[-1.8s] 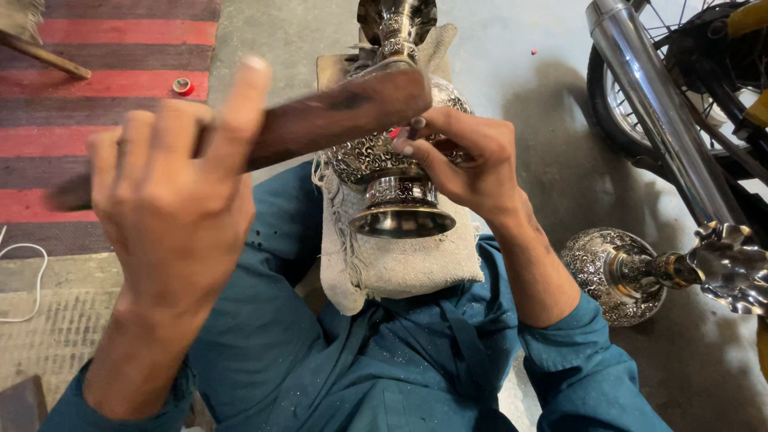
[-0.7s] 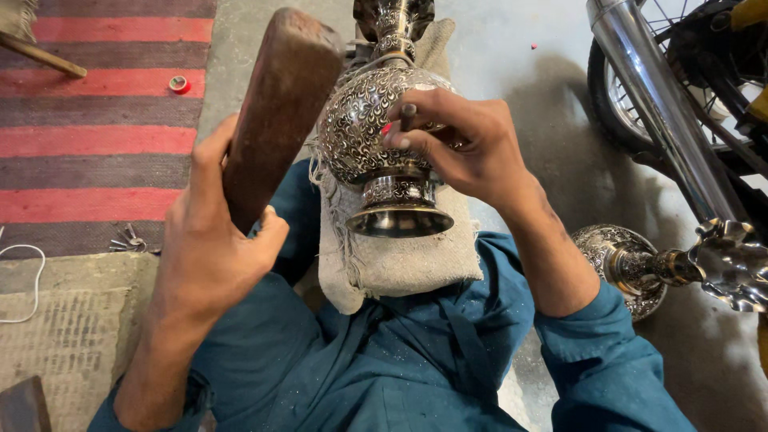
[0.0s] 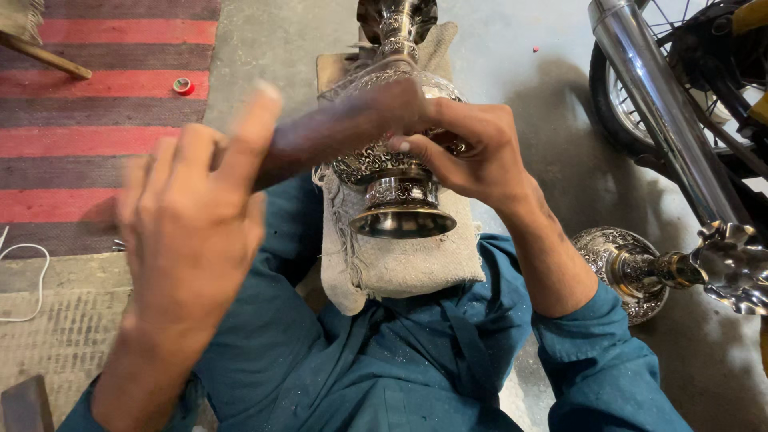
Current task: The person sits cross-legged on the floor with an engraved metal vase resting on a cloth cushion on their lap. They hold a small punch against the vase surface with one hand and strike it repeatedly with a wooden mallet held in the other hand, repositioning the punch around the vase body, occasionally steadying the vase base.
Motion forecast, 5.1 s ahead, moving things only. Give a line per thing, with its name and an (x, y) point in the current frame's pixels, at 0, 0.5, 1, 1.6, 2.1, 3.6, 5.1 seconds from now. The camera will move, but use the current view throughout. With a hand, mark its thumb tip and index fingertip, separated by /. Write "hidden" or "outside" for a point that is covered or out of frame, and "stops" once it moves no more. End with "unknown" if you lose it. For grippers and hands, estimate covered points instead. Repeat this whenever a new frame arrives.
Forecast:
dark wooden mallet: (276, 151) (272, 150) (274, 156) (284, 126) (221, 110) (263, 250) (294, 127)
left hand: (252, 175)/(252, 83) (247, 181)/(256, 100) (253, 179)/(237, 92) (245, 171)/(236, 96) (242, 166)/(224, 88) (292, 281)/(269, 253) (253, 193)/(241, 95)

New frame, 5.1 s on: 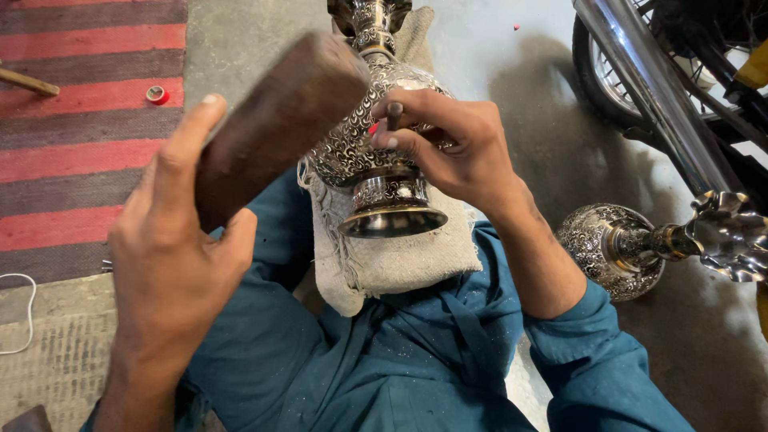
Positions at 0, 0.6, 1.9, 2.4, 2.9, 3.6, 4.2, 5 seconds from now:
dark wooden mallet: (270, 134) (253, 151) hidden hidden (304, 288) (234, 220) (237, 127) (242, 108)
small metal punch with red tape: (388, 119) (416, 98) hidden (501, 231) (429, 130) (367, 123) (362, 123) (360, 117)
left hand: (235, 206)/(208, 107) (210, 224)/(195, 136) (334, 231)/(335, 200) (331, 250)/(359, 202) (313, 323)/(292, 271) (270, 263)/(240, 225) (206, 178)/(186, 85) (194, 141)/(203, 46)
right hand: (388, 136)/(380, 109) (421, 103)/(415, 74) (420, 237)/(420, 239) (495, 232)/(491, 219) (424, 146)/(419, 113) (373, 145)/(365, 115) (370, 145)/(357, 116) (366, 141)/(354, 107)

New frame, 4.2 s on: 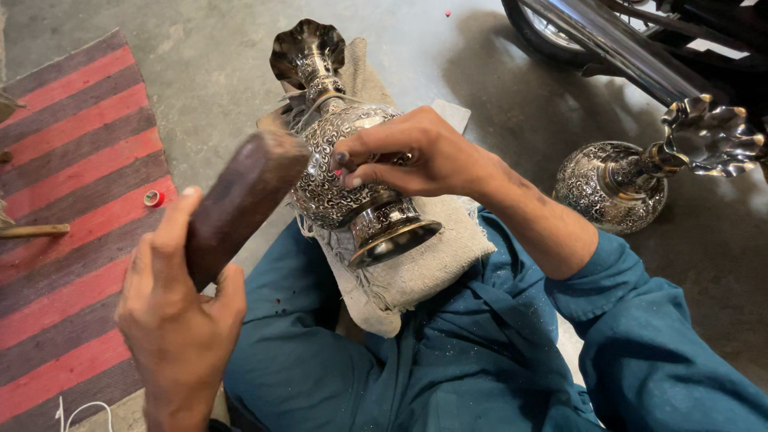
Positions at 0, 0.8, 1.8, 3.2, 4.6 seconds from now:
dark wooden mallet: (236, 210) (235, 194) (201, 201) (203, 215) (238, 191)
left hand: (225, 263)/(183, 195) (205, 235)/(187, 159) (222, 230)/(153, 168) (254, 258)/(192, 209) (218, 225)/(184, 153)
right hand: (354, 181)/(333, 162) (349, 180)/(328, 156) (345, 183)/(320, 153) (344, 183)/(324, 150) (348, 184)/(334, 168)

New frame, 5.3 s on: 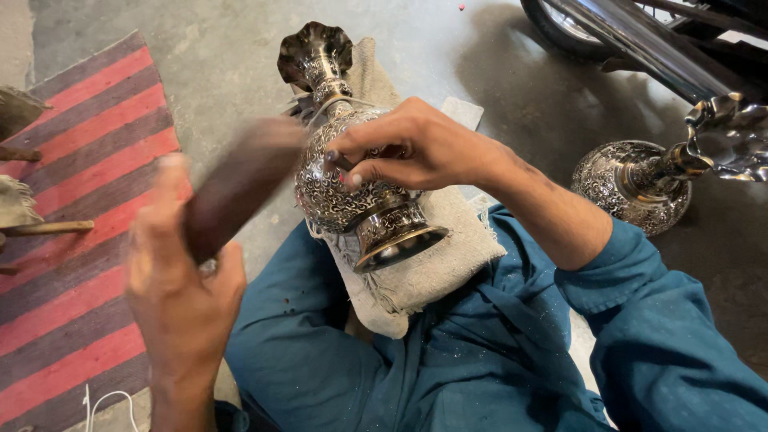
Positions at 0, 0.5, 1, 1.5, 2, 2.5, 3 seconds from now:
dark wooden mallet: (236, 192) (202, 209) (212, 198) (256, 148) (276, 95) (234, 75) (237, 91)
small metal punch with red tape: (338, 162) (373, 121) (375, 141) (374, 143) (369, 143) stops
left hand: (225, 237)/(191, 162) (230, 256)/(178, 195) (249, 258)/(198, 210) (216, 225)/(206, 122) (207, 178)/(225, 63) (210, 185)/(193, 78) (221, 192)/(194, 90)
right hand: (352, 186)/(324, 152) (375, 136)/(360, 117) (372, 162)/(362, 131) (370, 163)/(363, 132) (366, 162)/(360, 126) (361, 162)/(354, 128) (363, 163)/(356, 132)

